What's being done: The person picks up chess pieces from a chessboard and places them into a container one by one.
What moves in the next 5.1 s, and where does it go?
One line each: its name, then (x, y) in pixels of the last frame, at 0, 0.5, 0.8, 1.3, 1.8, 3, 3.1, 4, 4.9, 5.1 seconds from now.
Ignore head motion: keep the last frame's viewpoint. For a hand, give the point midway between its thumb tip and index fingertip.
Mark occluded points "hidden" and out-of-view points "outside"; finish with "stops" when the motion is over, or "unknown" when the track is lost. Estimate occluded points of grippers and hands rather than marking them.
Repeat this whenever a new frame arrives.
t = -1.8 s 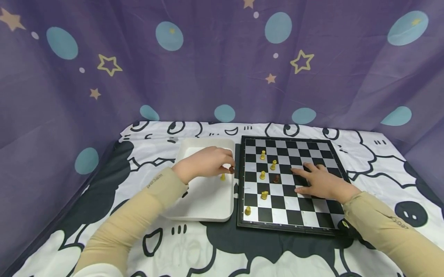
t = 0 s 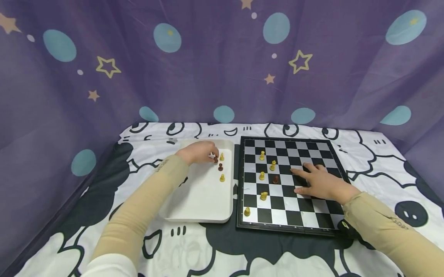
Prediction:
left hand: (211, 162) (209, 162) (209, 161) (209, 161) (209, 160) (219, 156) (221, 156) (236, 174) (244, 197) (245, 203)

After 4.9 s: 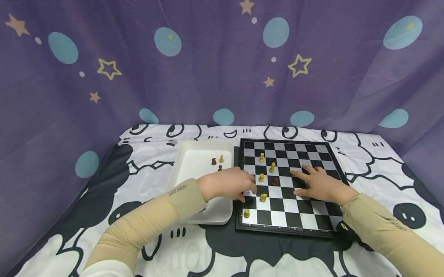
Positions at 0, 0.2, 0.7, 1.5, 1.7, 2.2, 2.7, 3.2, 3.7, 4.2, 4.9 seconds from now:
yellow chess pawn: (246, 213) (246, 213) (246, 213) (247, 213) (247, 213) (248, 213) (249, 211) (250, 203) (247, 194) (240, 188) (223, 174)
left hand: (244, 199) (244, 204) (244, 213) (242, 214) (242, 214) (242, 215) (245, 213) (245, 206) (243, 196) (234, 191) (217, 175)

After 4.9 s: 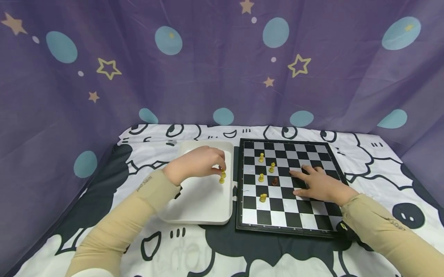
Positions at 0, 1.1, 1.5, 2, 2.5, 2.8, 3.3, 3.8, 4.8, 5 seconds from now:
yellow chess pawn: (223, 174) (214, 168) (213, 169) (213, 170) (213, 171) (213, 171) (213, 171) (213, 171) hidden hidden
left hand: (217, 175) (207, 168) (208, 171) (206, 171) (206, 172) (207, 169) (206, 167) (212, 166) (244, 159) (249, 158)

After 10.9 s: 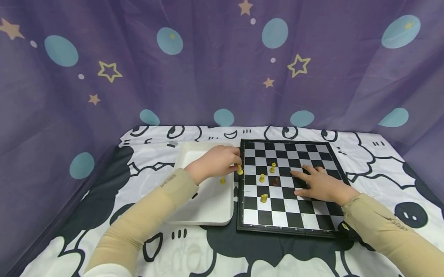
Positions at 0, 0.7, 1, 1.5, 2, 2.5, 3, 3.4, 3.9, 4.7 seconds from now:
yellow chess pawn: (240, 170) (225, 174) (219, 176) (215, 178) stops
left hand: (234, 169) (218, 172) (213, 175) (209, 176) (209, 178) (209, 179) (208, 179) (208, 179) (211, 176) (229, 175)

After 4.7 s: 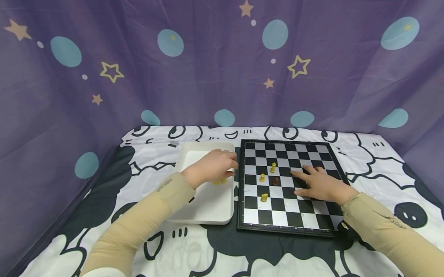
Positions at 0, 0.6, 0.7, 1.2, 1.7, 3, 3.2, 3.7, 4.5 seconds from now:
left hand: (229, 174) (245, 171) (247, 171) (255, 173) (257, 176) (258, 178) (258, 178) (258, 176) (252, 176)

